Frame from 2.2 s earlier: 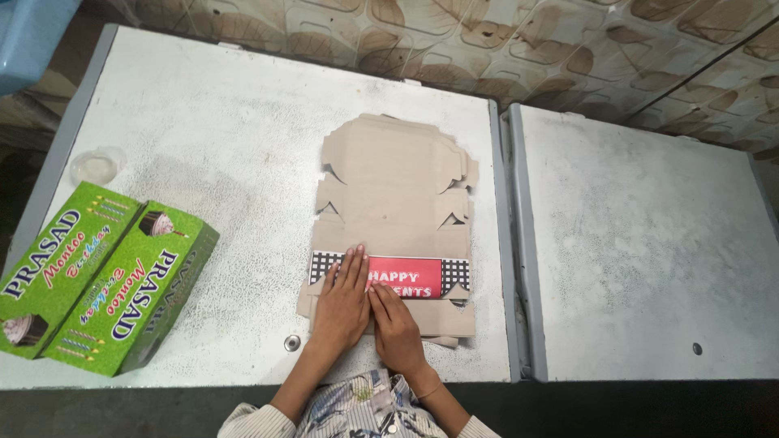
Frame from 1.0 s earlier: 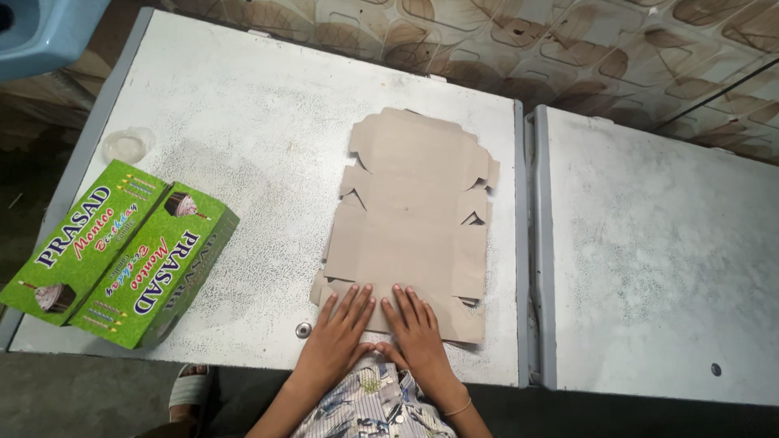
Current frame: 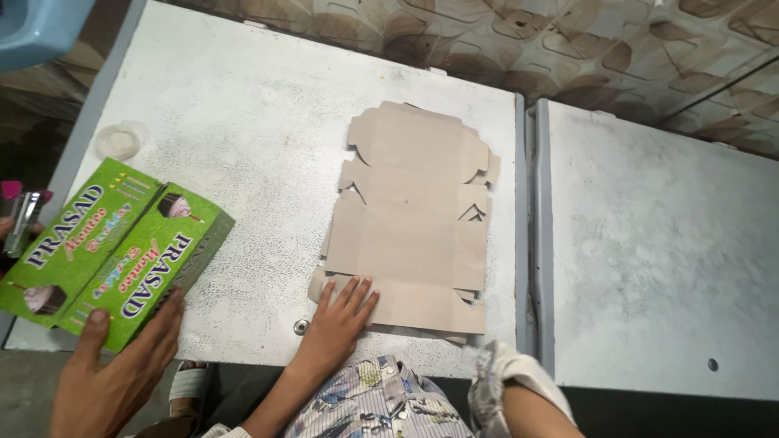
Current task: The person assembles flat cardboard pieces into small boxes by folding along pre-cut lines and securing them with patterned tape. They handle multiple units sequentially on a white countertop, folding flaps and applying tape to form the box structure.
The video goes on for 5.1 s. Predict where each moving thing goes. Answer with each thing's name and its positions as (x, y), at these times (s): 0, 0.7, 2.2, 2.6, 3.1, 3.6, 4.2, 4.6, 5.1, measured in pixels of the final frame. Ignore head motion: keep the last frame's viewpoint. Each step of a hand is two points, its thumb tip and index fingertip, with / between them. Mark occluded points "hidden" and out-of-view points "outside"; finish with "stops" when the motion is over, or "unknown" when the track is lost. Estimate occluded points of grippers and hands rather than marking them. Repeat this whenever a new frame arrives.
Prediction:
red checkered Happy Moments cardboard box blank: (409, 219) (409, 221) (414, 205) stops
left hand: (366, 324)/(375, 291) (371, 322)/(372, 293) (379, 299)/(374, 250) (380, 307)/(371, 261) (375, 310)/(366, 272) (382, 313)/(366, 270) stops
right hand: (537, 322)/(557, 287) (380, 335)/(391, 297) (389, 306)/(381, 274) (385, 310)/(379, 273) (383, 311)/(376, 275) (387, 312)/(384, 277) (399, 308)/(403, 280) (431, 310)/(432, 286) (459, 311)/(468, 288)

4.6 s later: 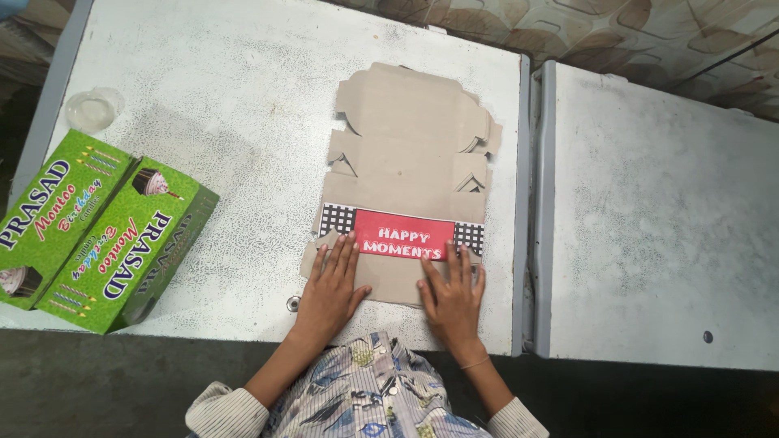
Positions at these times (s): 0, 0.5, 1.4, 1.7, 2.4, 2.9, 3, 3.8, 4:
red checkered Happy Moments cardboard box blank: (405, 168) (403, 168) (411, 167) (412, 165) (411, 160) (417, 169) (415, 170) (449, 185) (477, 186)
left hand: (371, 289)/(354, 243) (370, 290)/(352, 245) (387, 263)/(381, 216) (389, 249)/(384, 215) (394, 265)/(392, 256) (386, 225)/(385, 208) (386, 227)/(388, 210) (433, 273)/(427, 184) (434, 278)/(448, 197)
right hand: (422, 283)/(424, 258) (452, 283)/(461, 260) (412, 256)/(414, 226) (406, 258)/(412, 227) (432, 233)/(420, 213) (452, 235)/(440, 216) (459, 241)/(447, 223) (453, 224)/(474, 194) (454, 231)/(459, 195)

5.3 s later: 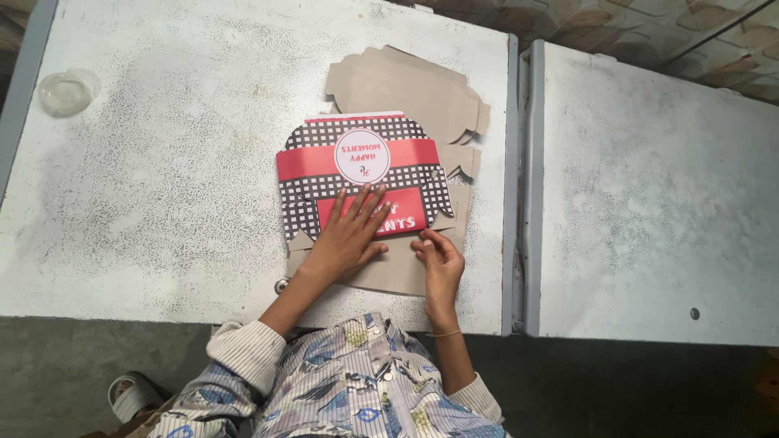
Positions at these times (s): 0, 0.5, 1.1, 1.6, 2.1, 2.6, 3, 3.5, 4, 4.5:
left hand: (388, 249)/(388, 202) (394, 265)/(383, 197) (378, 278)/(363, 219) (372, 294)/(341, 239) (351, 294)/(315, 242) (354, 299)/(319, 244) (339, 285)/(321, 243) (363, 239)/(343, 168) (358, 233)/(348, 187) (346, 208)/(348, 200)
right hand: (427, 240)/(424, 231) (401, 263)/(387, 235) (378, 272)/(371, 234) (368, 285)/(353, 237) (399, 269)/(385, 238) (422, 261)/(412, 235) (427, 255)/(431, 230) (400, 244)/(418, 201) (387, 233)/(382, 178) (393, 206)/(393, 199)

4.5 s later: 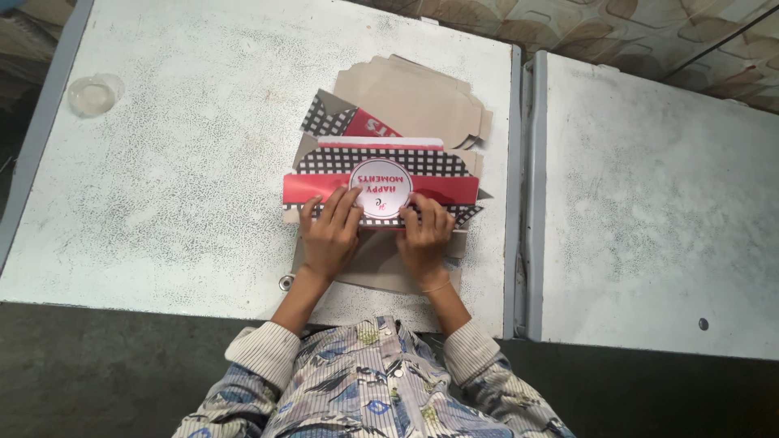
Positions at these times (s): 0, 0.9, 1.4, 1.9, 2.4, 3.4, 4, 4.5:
red checkered Happy Moments cardboard box blank: (380, 178) (377, 173) (379, 180) (383, 165) (389, 183) (381, 206) (375, 193) (375, 192)
left hand: (354, 215)/(357, 206) (386, 216)/(361, 168) (319, 158)/(286, 132) (308, 153)/(287, 127) (303, 176)/(303, 176) (334, 234)/(326, 196) (348, 244)/(354, 208) (349, 241)/(353, 207)
right hand: (401, 214)/(401, 206) (462, 196)/(472, 182) (460, 199)/(479, 172) (461, 200)/(478, 181) (480, 202)/(480, 192) (358, 291)/(368, 251) (368, 226)/(383, 194) (382, 199)/(407, 183)

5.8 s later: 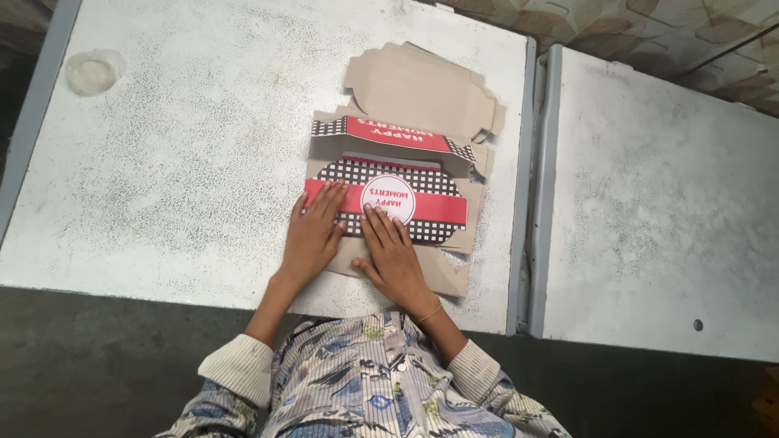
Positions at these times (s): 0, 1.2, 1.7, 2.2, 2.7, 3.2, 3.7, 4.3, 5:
red checkered Happy Moments cardboard box blank: (389, 183) (391, 181) (392, 181) (390, 182) (391, 183) (392, 185) (391, 183) (397, 196) (371, 188)
left hand: (342, 221)/(342, 182) (334, 223)/(342, 187) (331, 223)/(342, 187) (330, 224)/(339, 187) (332, 225)/(341, 189) (329, 224)/(285, 178) (346, 229)/(349, 211) (351, 281)/(383, 279) (335, 245)/(355, 234)
right hand: (353, 258)/(365, 212) (334, 271)/(341, 232) (366, 262)/(367, 234) (406, 263)/(403, 240) (431, 267)/(434, 245) (431, 265)/(451, 245) (424, 247)/(454, 224) (511, 221)/(494, 210) (437, 235)/(451, 222)

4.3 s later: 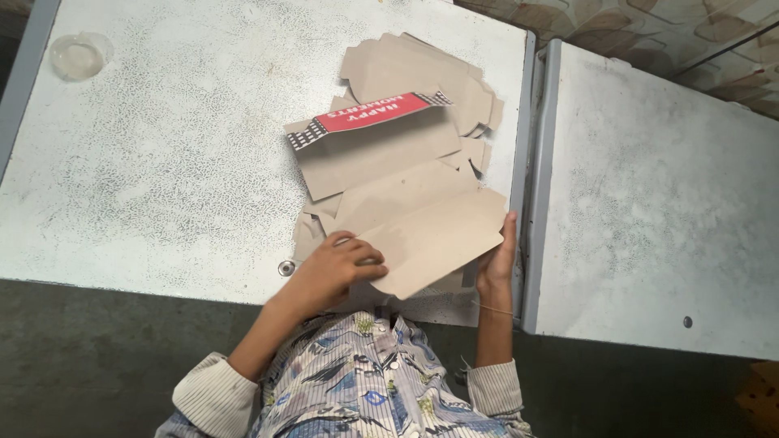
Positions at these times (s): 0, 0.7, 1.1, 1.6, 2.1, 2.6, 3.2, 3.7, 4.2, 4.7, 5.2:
red checkered Happy Moments cardboard box blank: (396, 189) (369, 181) stops
left hand: (349, 274)/(381, 272) (333, 238)/(352, 227) (392, 255)/(403, 221) (397, 254)/(410, 214) (399, 251)/(413, 217) (410, 251)/(410, 216) (407, 248)/(409, 219) (407, 247)/(411, 217) (407, 247)/(411, 217) (333, 231)/(298, 197) (313, 246)/(298, 214)
right hand: (510, 216)/(493, 204) (435, 229)/(449, 216) (414, 245)/(434, 211) (401, 254)/(417, 216) (423, 193)/(434, 193) (420, 197)/(434, 201) (422, 219)/(435, 223) (427, 254)/(439, 258) (429, 268)/(442, 273) (430, 266)/(440, 263) (458, 240)/(452, 227)

